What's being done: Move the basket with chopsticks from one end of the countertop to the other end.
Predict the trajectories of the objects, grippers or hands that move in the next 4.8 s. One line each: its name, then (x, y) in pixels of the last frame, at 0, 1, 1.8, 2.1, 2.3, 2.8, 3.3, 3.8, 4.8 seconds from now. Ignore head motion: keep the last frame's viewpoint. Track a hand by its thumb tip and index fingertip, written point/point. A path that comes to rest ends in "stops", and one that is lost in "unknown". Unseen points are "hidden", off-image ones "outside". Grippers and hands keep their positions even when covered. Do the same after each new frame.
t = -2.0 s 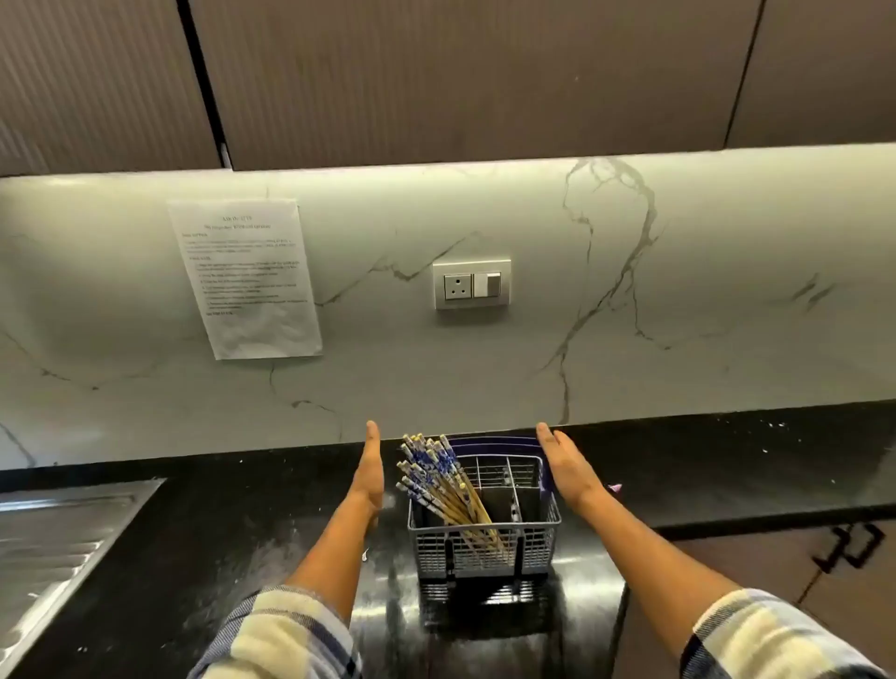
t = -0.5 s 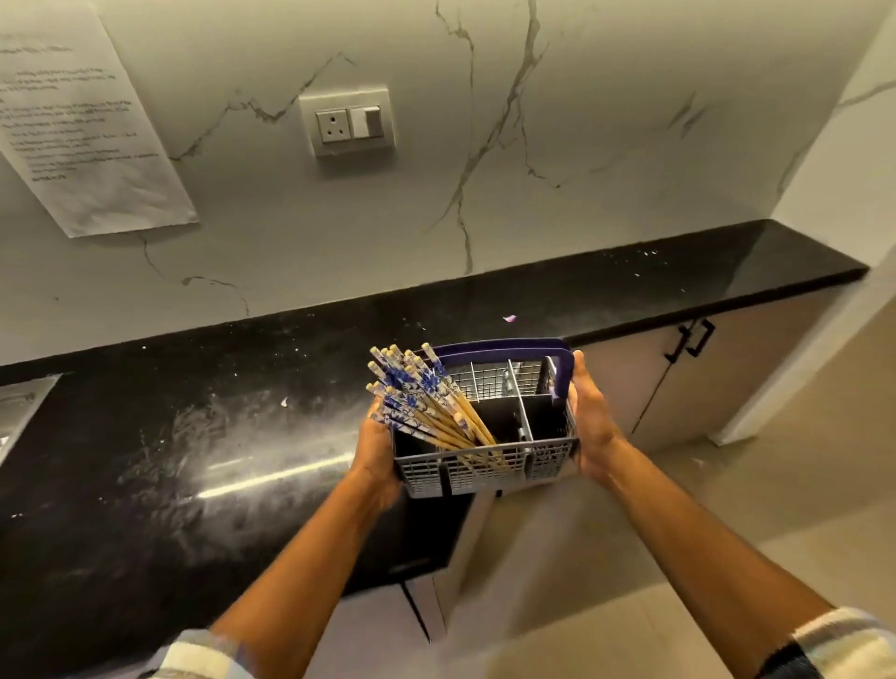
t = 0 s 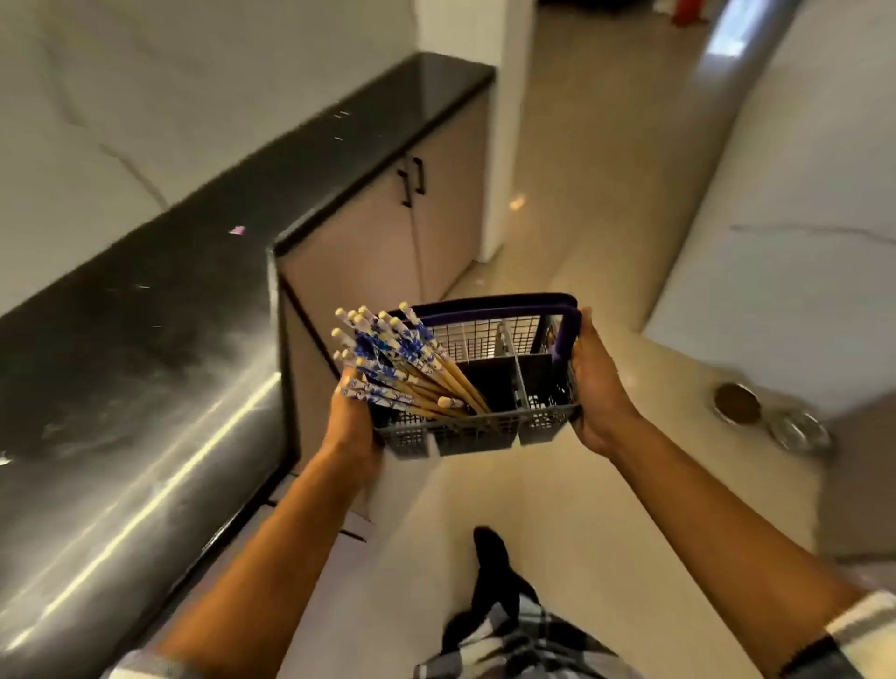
grey cutlery basket with purple handle: (476, 385) outside hidden hidden hidden hidden hidden hidden hidden
left hand: (366, 354)/(409, 361) outside unknown

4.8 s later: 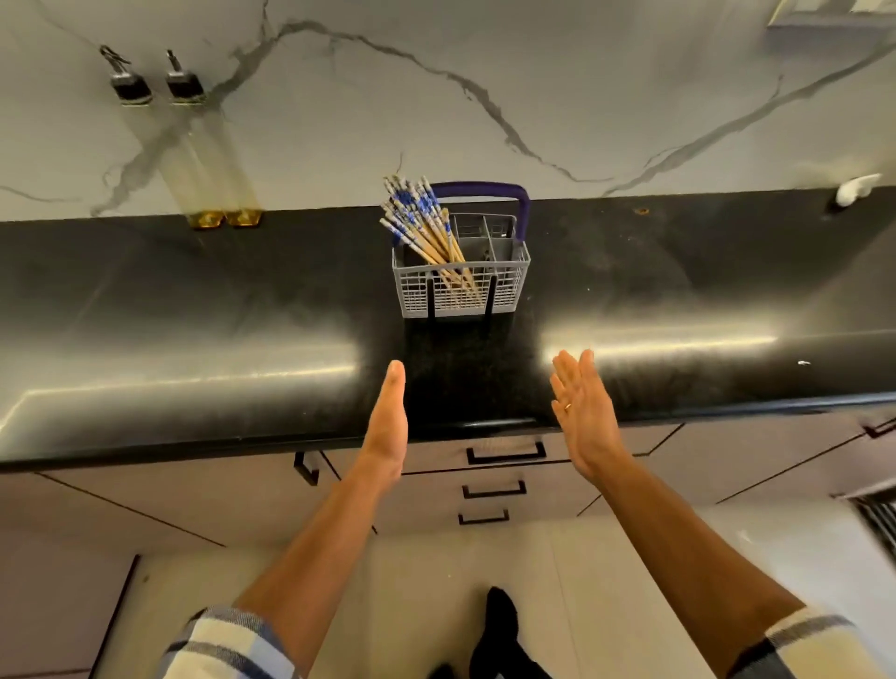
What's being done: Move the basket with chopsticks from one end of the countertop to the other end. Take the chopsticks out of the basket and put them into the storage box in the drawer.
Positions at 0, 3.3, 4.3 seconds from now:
left hand: (399, 367)/(397, 360) (400, 351)/(387, 311) (412, 227)/(414, 239)
right hand: (581, 357)/(561, 356) (483, 367)/(486, 328) (444, 225)/(445, 219)

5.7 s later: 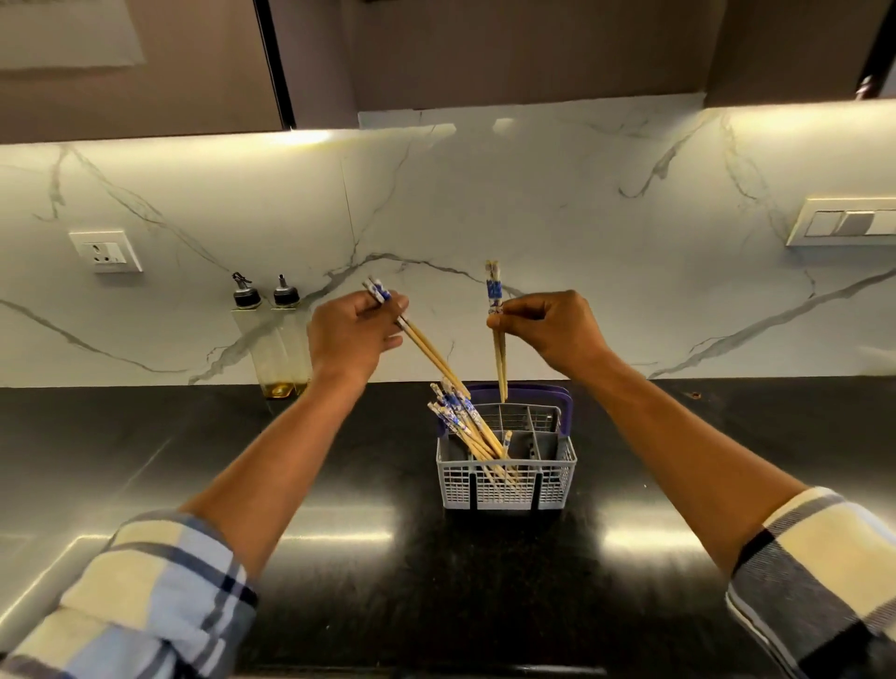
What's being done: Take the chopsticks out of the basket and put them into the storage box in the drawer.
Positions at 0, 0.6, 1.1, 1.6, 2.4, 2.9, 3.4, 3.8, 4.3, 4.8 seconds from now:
pair of blue-patterned wooden chopsticks: (417, 337) (401, 530) outside outside outside outside outside outside outside outside
pair of blue-patterned wooden chopsticks: (498, 332) (502, 517) outside outside outside outside outside stops
left hand: (400, 297)/(399, 296) (405, 474)/(407, 467) outside outside outside outside outside outside outside outside
right hand: (494, 318)/(496, 310) (508, 479)/(506, 475) outside outside outside outside outside outside outside outside

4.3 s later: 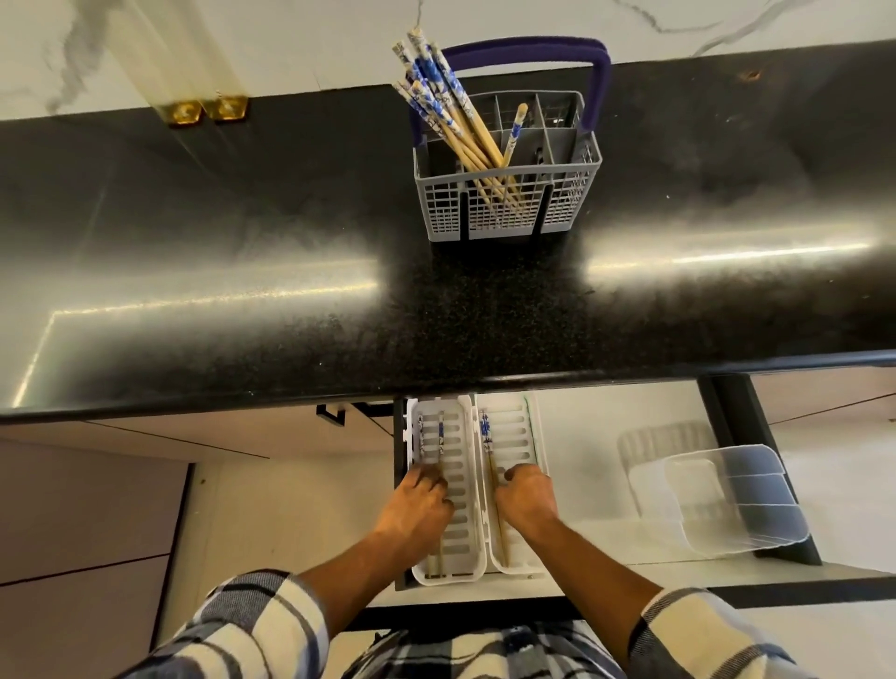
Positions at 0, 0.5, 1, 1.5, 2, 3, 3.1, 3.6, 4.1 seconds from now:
pair of blue-patterned wooden chopsticks: (433, 490) (422, 494) (422, 494) (422, 487) (424, 487) (422, 488) (422, 489) (460, 502) (460, 502)
pair of blue-patterned wooden chopsticks: (494, 486) (491, 489) (492, 489) (490, 484) (490, 476) (489, 480) (490, 481) (483, 457) (483, 457)
left hand: (435, 511)/(441, 496) (426, 525)/(431, 491) (418, 529)/(422, 487) (415, 523)/(419, 486) (414, 506)/(416, 478) (422, 512)/(424, 471) (424, 513)/(426, 472) (422, 214)/(418, 207) (433, 114)/(420, 113)
right hand: (510, 490)/(505, 485) (507, 501)/(499, 496) (509, 508)/(499, 510) (511, 496)/(501, 495) (508, 488)/(501, 486) (497, 468)/(495, 461) (498, 472)/(496, 461) (543, 223)/(541, 207) (503, 112)/(501, 102)

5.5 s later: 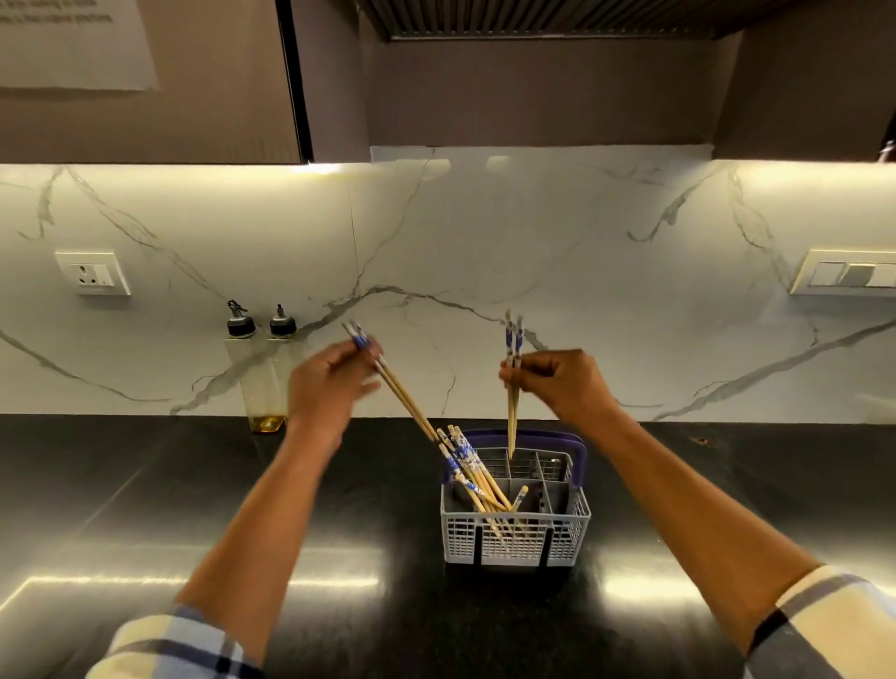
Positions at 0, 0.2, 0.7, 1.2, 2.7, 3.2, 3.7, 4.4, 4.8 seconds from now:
pair of blue-patterned wooden chopsticks: (393, 385) (307, 298) outside outside outside outside outside outside outside
pair of blue-patterned wooden chopsticks: (514, 385) (540, 336) (578, 631) outside outside outside stops
left hand: (370, 344)/(371, 335) (293, 265)/(292, 248) (398, 568)/(402, 551) outside outside outside outside outside outside
right hand: (507, 372)/(506, 368) (540, 328)/(535, 315) (572, 571)/(568, 574) outside outside outside outside outside outside

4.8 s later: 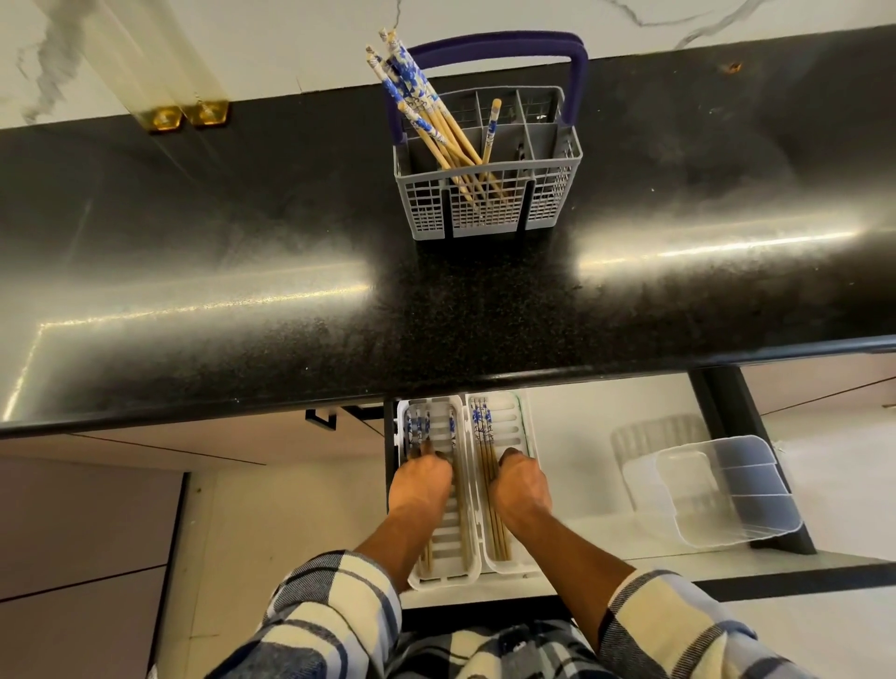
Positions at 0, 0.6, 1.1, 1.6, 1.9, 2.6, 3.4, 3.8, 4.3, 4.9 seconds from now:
pair of blue-patterned wooden chopsticks: (459, 493) (459, 490) (426, 490) (418, 492) (417, 491) (411, 508) hidden hidden hidden hidden
left hand: (424, 481)/(431, 473) (440, 488)/(444, 482) (427, 485)/(426, 474) (426, 491)/(425, 476) (425, 493)/(425, 480) (381, 319)/(374, 343) (401, 123)/(396, 114) (423, 104)/(427, 102) (425, 98)/(436, 116) (415, 74)/(425, 81)
right hand: (502, 474)/(500, 469) (503, 473)/(501, 468) (506, 477)/(503, 470) (503, 479)/(502, 475) (503, 477)/(502, 476) (530, 375)/(527, 365) (483, 84)/(476, 77) (436, 114)/(437, 111) (445, 118)/(441, 128) (439, 92)/(431, 97)

